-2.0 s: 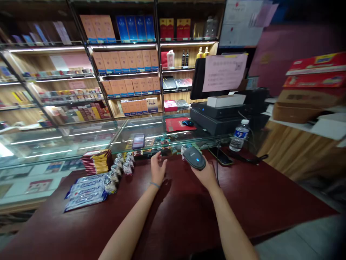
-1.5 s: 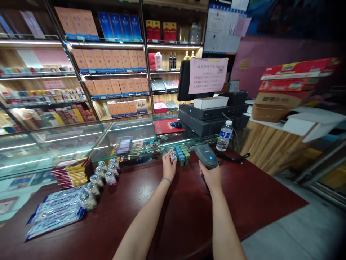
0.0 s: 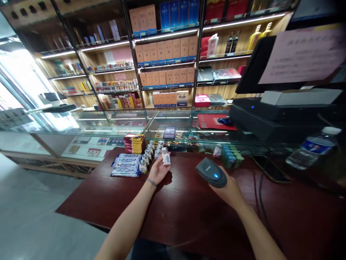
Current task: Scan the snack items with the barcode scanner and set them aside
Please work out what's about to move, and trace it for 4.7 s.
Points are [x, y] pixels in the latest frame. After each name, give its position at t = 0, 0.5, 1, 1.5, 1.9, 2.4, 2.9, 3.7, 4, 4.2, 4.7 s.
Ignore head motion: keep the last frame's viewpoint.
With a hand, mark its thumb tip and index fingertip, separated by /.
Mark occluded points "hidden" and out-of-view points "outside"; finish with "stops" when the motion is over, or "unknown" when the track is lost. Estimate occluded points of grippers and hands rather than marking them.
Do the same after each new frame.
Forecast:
gray barcode scanner: [211, 173] [194, 184] [197, 182] [205, 176] [207, 174] [208, 174] [208, 174] [241, 163] [254, 164] [260, 165] [263, 164]
small pink candy jar: [166, 157] [164, 159] [164, 158] [159, 159] [155, 159] stops
right hand: [210, 181]/[210, 169] [199, 193]/[195, 178] [200, 191]/[196, 177] [204, 184]/[203, 172] [205, 183]/[206, 170] [206, 183]/[207, 170] [205, 182]/[207, 169] [235, 170]/[242, 161] [246, 169]/[255, 162] [251, 169]/[261, 164] [252, 169]/[262, 164]

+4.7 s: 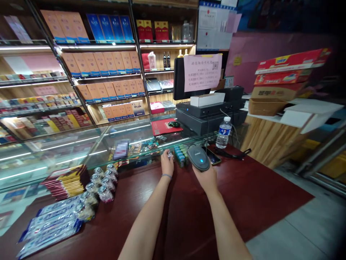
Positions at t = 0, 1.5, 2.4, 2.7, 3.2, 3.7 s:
gray barcode scanner: [199, 157] [153, 206] [157, 189] stops
small pink candy jar: [170, 155] [120, 193] [119, 190] [101, 195] [98, 206] [100, 203]
left hand: [171, 156]/[169, 151] [112, 189]/[116, 180] [112, 190]/[110, 178] [96, 194]/[89, 187] [104, 208]/[97, 201] [105, 207]/[98, 200]
right hand: [193, 164]/[199, 157] [159, 212]/[151, 200] [159, 197]/[159, 188] stops

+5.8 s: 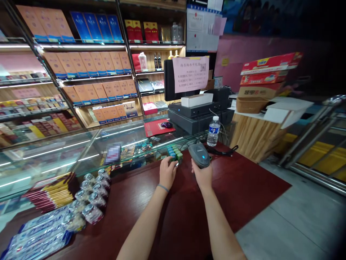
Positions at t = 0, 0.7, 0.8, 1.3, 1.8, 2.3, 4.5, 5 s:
gray barcode scanner: [200, 155] [182, 161] [174, 166] [153, 196] [157, 188] [162, 181] hidden [195, 149]
small blue mint tin: [176, 164] [137, 174] [130, 178] [124, 179] [125, 179] [118, 172] stops
left hand: [175, 166]/[178, 162] [132, 170]/[131, 164] [126, 173]/[127, 166] [121, 175]/[122, 169] [126, 175]/[121, 168] [122, 171]/[115, 166] [173, 162]/[170, 153] [175, 163]/[174, 155]
right hand: [191, 159]/[196, 157] [177, 168]/[182, 161] [171, 174]/[174, 167] [159, 203]/[156, 194] [161, 196]/[159, 186] [164, 189]/[162, 179] unknown

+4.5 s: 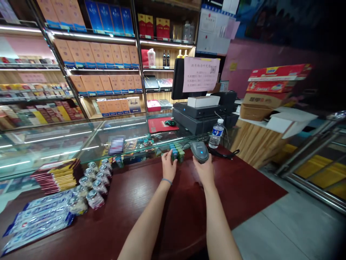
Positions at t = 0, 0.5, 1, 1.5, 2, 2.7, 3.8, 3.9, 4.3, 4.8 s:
gray barcode scanner: hidden [198, 148] [188, 145] [165, 163] [155, 180] [161, 172] [164, 169] [164, 169] [171, 161] [197, 149]
small blue mint tin: [174, 155] [174, 156] [170, 156] [135, 166] [126, 166] [116, 167] stops
left hand: [175, 160]/[172, 150] [176, 160]/[176, 153] [170, 156]/[166, 151] [136, 162]/[135, 158] [127, 164]/[126, 159] [121, 166]/[116, 163] [122, 165]/[115, 161] [123, 165]/[114, 160] [132, 163]/[126, 156] [170, 160]/[169, 151]

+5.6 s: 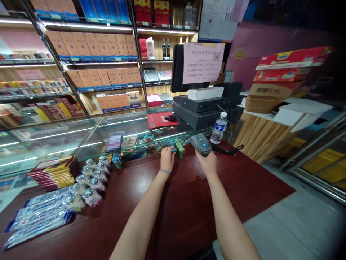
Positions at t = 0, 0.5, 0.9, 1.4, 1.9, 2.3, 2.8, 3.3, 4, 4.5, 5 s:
gray barcode scanner: [201, 144] [191, 146] [164, 164] [153, 179] [156, 175] [158, 173] [159, 172] [159, 172] [178, 152] [191, 146] [189, 148]
small blue mint tin: [174, 150] [149, 157] [128, 168] [126, 167] [124, 168] [114, 166] stops
left hand: [174, 153]/[175, 148] [148, 156]/[144, 150] [126, 165]/[127, 159] [123, 164]/[124, 159] [122, 164]/[123, 159] [118, 167]/[110, 164] [119, 167]/[112, 165] [121, 166]/[111, 162] [153, 158]/[150, 150] [171, 150]/[171, 141] [171, 151]/[170, 147]
right hand: [195, 150]/[198, 145] [186, 154]/[190, 147] [165, 173]/[166, 163] [160, 184]/[155, 173] [161, 182]/[158, 173] [162, 179]/[161, 171] [163, 179]/[161, 171] [163, 178]/[162, 171] [179, 160]/[180, 152] [189, 154]/[191, 146] [187, 155]/[190, 147]

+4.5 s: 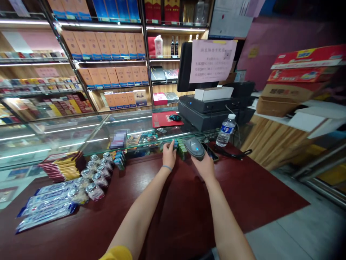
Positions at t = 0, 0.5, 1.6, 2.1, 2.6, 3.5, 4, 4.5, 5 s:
gray barcode scanner: [195, 148] [192, 149] [151, 185] [154, 183] [156, 181] [156, 180] [156, 180] [168, 165] [191, 150]
small blue mint tin: [176, 146] [173, 149] [125, 169] [123, 170] [118, 169] [119, 167] [118, 168] stops
left hand: [174, 150]/[175, 141] [174, 151]/[173, 148] [119, 165]/[124, 160] [120, 165]/[123, 160] [121, 169]/[115, 164] [122, 167]/[114, 164] [123, 167]/[111, 161] [131, 168]/[122, 160] [170, 153]/[169, 142]
right hand: [192, 155]/[195, 148] [191, 157]/[194, 149] [160, 191]/[151, 178] [162, 189]/[155, 180] [162, 187]/[157, 178] [163, 186]/[157, 178] [162, 185]/[157, 177] [169, 172]/[170, 164] [189, 158]/[192, 149]

